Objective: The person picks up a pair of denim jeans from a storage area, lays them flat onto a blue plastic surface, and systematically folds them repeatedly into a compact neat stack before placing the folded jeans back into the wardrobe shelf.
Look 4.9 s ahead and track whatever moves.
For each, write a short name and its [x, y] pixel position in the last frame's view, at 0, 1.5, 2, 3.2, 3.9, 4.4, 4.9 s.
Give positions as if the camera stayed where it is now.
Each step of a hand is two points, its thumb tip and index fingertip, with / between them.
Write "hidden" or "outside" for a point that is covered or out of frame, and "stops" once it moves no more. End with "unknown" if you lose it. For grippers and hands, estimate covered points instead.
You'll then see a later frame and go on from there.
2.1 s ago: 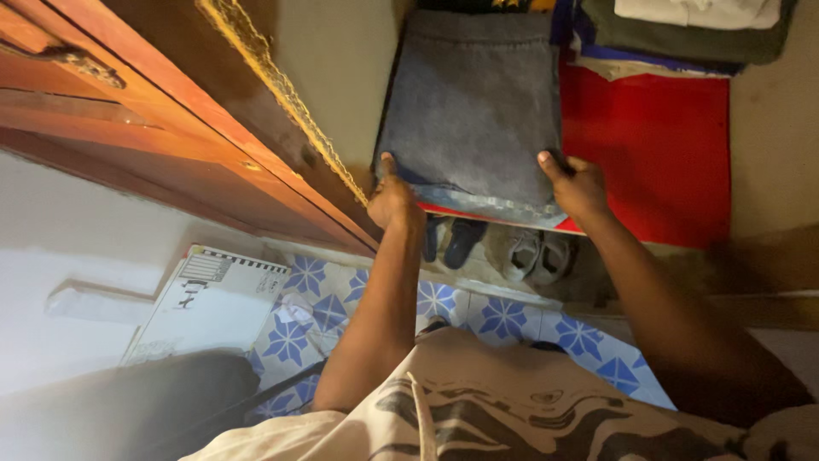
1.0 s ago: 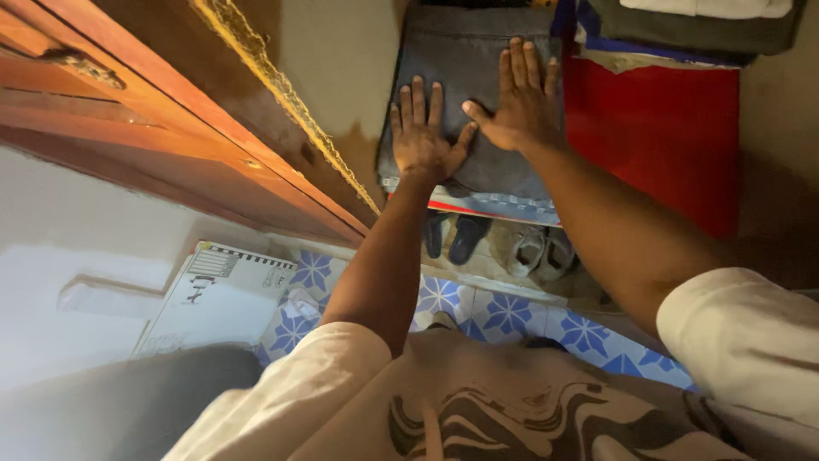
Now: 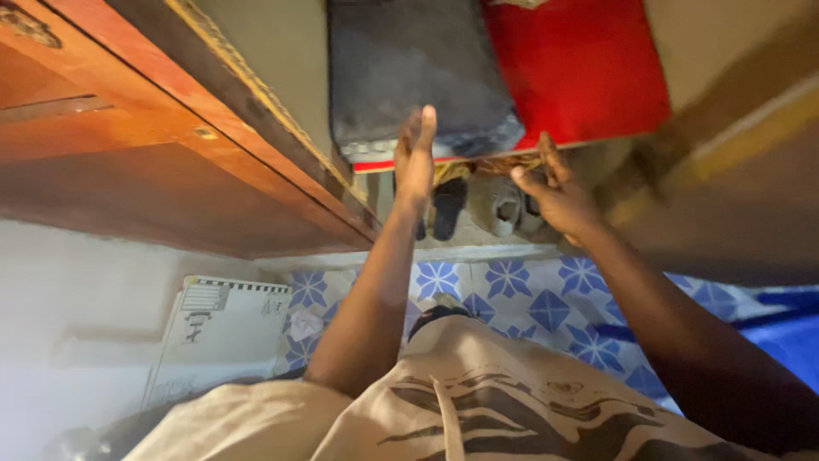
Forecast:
left hand: [427, 115]/[419, 114] outside unknown

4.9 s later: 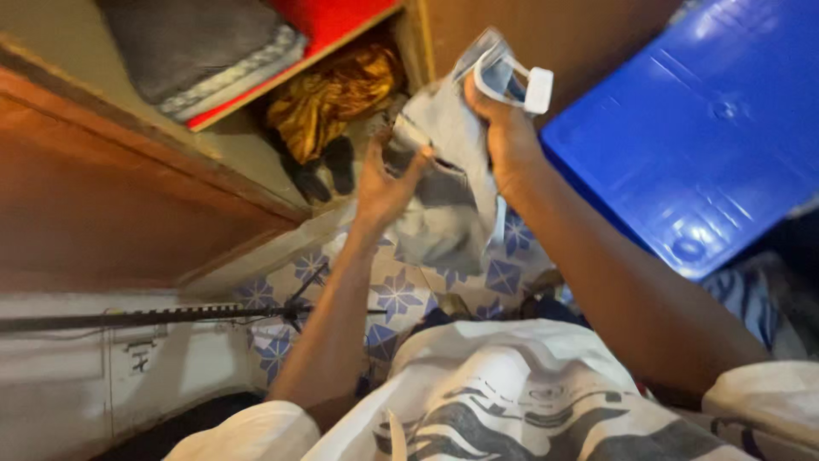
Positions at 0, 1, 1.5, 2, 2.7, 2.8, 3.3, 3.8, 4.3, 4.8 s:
light blue denim jeans: [448, 173] [391, 207] [436, 196] [410, 181] [448, 152] [453, 156] [447, 151] [447, 145] [445, 162] [437, 145]
left hand: [433, 154]/[399, 129] [327, 159]/[328, 151] [357, 136]/[360, 99] [338, 122]/[352, 93] [312, 108]/[317, 111] [316, 107]/[316, 106] [319, 104]/[309, 107] [368, 87]/[354, 101] [438, 54]/[428, 61] [442, 48]/[427, 45]
right hand: [469, 83]/[466, 72] [496, 140]/[552, 110] [549, 128]/[551, 122] [484, 142]/[475, 132] [574, 22]/[577, 18] [577, 24]/[582, 23] [577, 34]/[579, 27] [531, 44]/[550, 49] [454, 46]/[476, 63] [450, 19]/[463, 54]

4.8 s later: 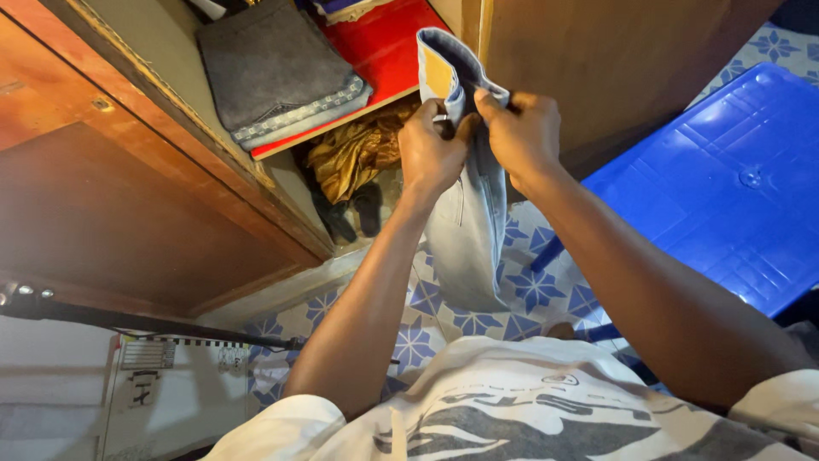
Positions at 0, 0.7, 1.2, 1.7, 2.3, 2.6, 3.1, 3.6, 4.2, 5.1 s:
light blue denim jeans: [466, 205] [485, 174] [515, 189] [612, 214] [803, 252] outside [763, 218] [744, 211] [723, 214] [761, 205]
left hand: [473, 117]/[458, 113] [460, 100]/[459, 80] [476, 87]/[468, 75] [585, 100]/[582, 92] [763, 140]/[725, 142] outside outside [691, 176]/[658, 165] [616, 217]/[603, 205] [708, 176]/[705, 159]
right hand: [481, 92]/[492, 122] [541, 95]/[582, 61] [580, 84]/[590, 68] [695, 165]/[718, 146] outside unknown

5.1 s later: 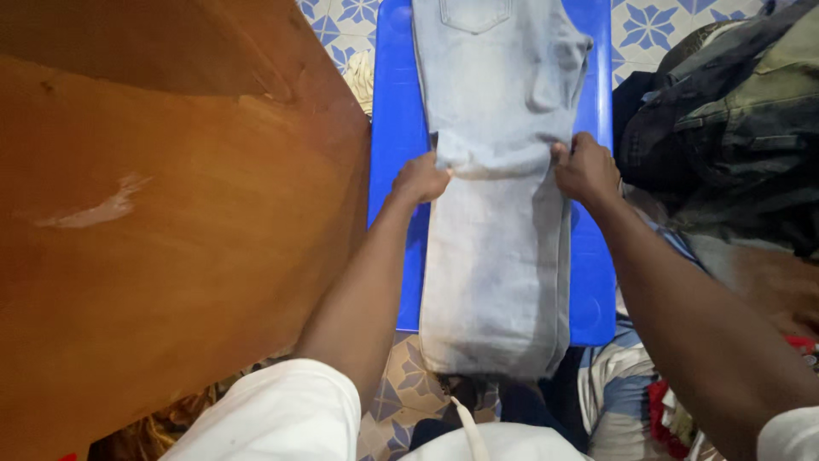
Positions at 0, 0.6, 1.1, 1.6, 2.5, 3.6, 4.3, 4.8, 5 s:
light blue denim jeans: [499, 160] [490, 160] [478, 155] [486, 160] stops
left hand: [450, 175]/[436, 160] [441, 211]/[427, 194] [430, 192]/[416, 177] [430, 252]/[414, 256] [441, 268]/[430, 270] [424, 290]/[404, 284] [427, 284]/[415, 287] [438, 174]/[426, 178] [438, 139]/[425, 130]
right hand: [553, 150]/[572, 151] [543, 190]/[557, 182] [532, 175]/[552, 162] [510, 248]/[537, 230] [548, 263]/[560, 265] [532, 285]/[544, 293] [533, 286]/[546, 296] [529, 177]/[554, 180] [525, 120]/[551, 117]

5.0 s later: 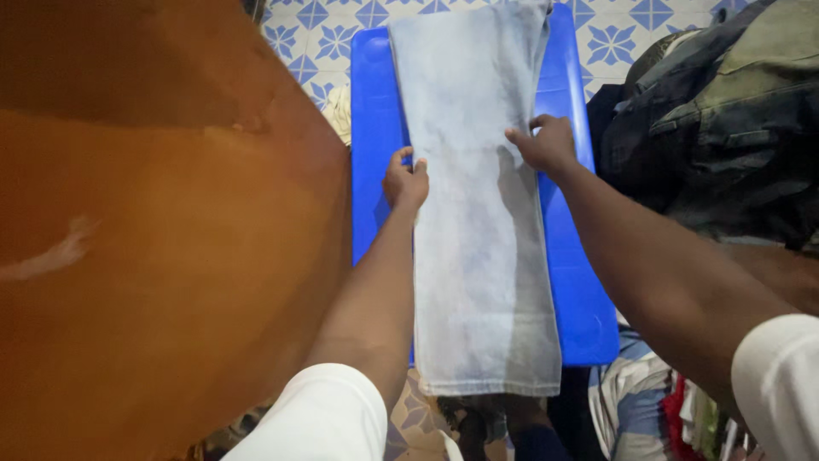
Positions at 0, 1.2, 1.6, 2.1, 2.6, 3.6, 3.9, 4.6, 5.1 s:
light blue denim jeans: [473, 173] [467, 200] [468, 192] [464, 186] [467, 181] [468, 178] [462, 177] [471, 195] [471, 195]
left hand: [424, 162]/[409, 155] [415, 198]/[410, 208] [424, 228]/[401, 231] [410, 132]/[396, 142] [408, 130]/[397, 138] [468, 152]/[436, 105] [463, 150]/[430, 105] [459, 151]/[427, 107] [451, 184]/[420, 152]
right hand: [507, 137]/[533, 132] [522, 145]/[524, 148] [528, 97]/[532, 105] [544, 35]/[554, 46] [551, 40]/[564, 45] [500, 88]/[536, 37] [543, 20]/[571, 30] [524, 36]/[538, 4] [473, 168]/[493, 123]

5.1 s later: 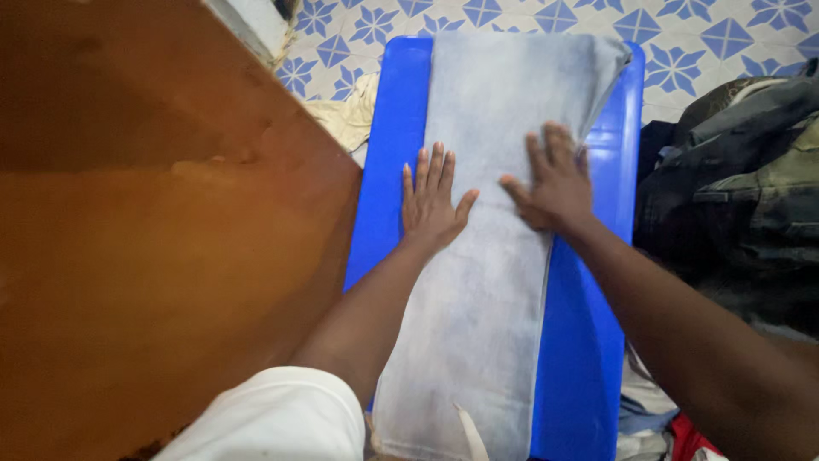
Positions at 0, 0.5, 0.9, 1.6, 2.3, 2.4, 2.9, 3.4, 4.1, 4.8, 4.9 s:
light blue denim jeans: [489, 224] [489, 224] [489, 224] [489, 224] [490, 215] [492, 211] [505, 216] [511, 212] [508, 206] [500, 233] [498, 228]
blue plastic table: [493, 224] [493, 224] [493, 224] [511, 173] [497, 210] stops
left hand: [476, 193]/[448, 152] [486, 323]/[464, 269] [394, 309]/[348, 291] [372, 262]/[366, 272] [422, 323]/[397, 316] [420, 321]/[400, 319] [440, 349]/[416, 339] [441, 350]/[425, 350] [443, 343]/[429, 316] [438, 358]/[439, 338] [447, 336]/[444, 318]
right hand: [503, 179]/[535, 132] [483, 289]/[501, 241] [596, 309]/[671, 309] [627, 275]/[636, 297] [517, 345]/[560, 336] [518, 347]/[556, 345] [560, 354]/[586, 355] [542, 367]/[574, 375] [552, 374]/[567, 360] [571, 368]/[570, 353] [573, 348]/[572, 332]

